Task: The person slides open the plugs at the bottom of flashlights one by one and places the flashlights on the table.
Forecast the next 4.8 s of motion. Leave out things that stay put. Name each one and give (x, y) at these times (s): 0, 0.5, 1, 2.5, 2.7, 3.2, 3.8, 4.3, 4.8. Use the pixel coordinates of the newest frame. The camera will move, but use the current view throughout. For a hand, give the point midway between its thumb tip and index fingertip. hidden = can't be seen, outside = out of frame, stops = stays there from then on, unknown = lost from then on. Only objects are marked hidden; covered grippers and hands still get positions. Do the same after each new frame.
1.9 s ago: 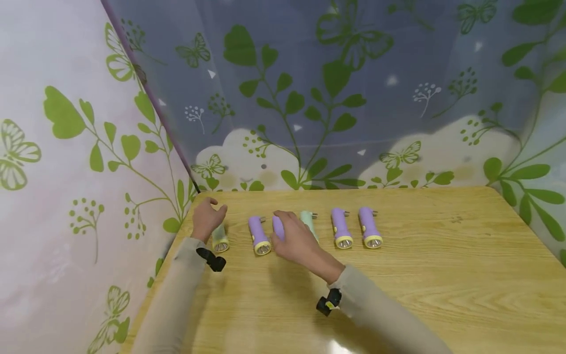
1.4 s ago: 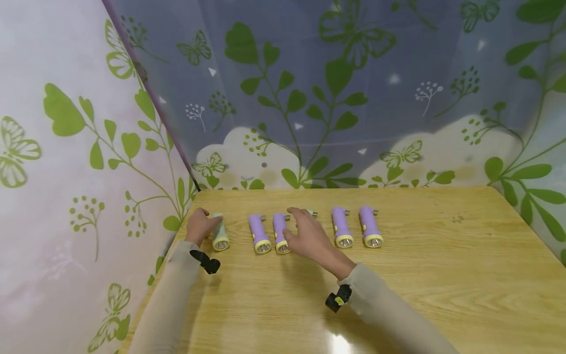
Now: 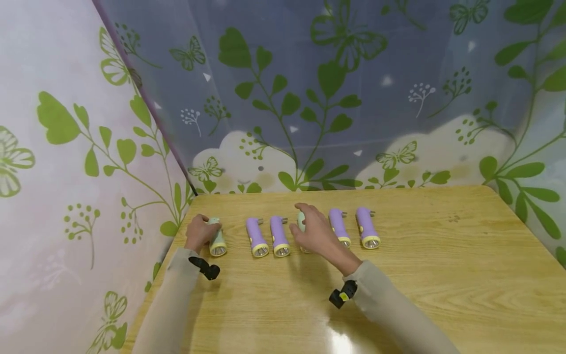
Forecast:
light green flashlight: (217, 237) (223, 224) (248, 209) (289, 224) stops
left hand: (218, 220) (226, 205) (250, 190) (292, 202) stops
right hand: (292, 211) (293, 208) (292, 206) (287, 195) (285, 196) stops

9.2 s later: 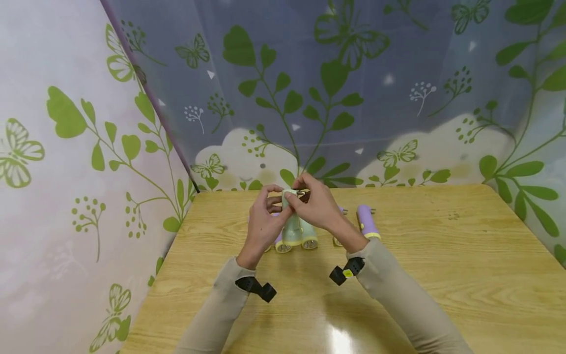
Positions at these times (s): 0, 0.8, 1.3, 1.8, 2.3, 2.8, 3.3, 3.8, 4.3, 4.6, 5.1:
light green flashlight: (292, 218) (291, 217) (291, 215) (288, 214) (286, 213) (283, 212) (281, 211) (275, 210) (265, 206) (261, 206) (253, 206)
left hand: (290, 196) (292, 194) (290, 192) (287, 192) (287, 192) (283, 191) (280, 191) (274, 190) (263, 187) (258, 187) (250, 187)
right hand: (288, 192) (297, 182) (304, 186) (298, 202) (294, 213) (287, 220) (284, 222) (279, 222) (271, 218) (267, 218) (260, 217)

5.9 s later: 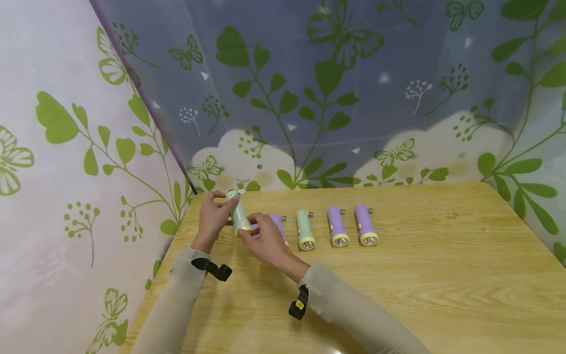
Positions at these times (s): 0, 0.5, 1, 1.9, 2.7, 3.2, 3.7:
light green flashlight: (238, 212) (232, 217) (230, 223) (229, 232) (230, 237) stops
left hand: (235, 195) (231, 199) (230, 204) (228, 214) (230, 220) stops
right hand: (244, 224) (239, 230) (234, 235) (232, 242) stops

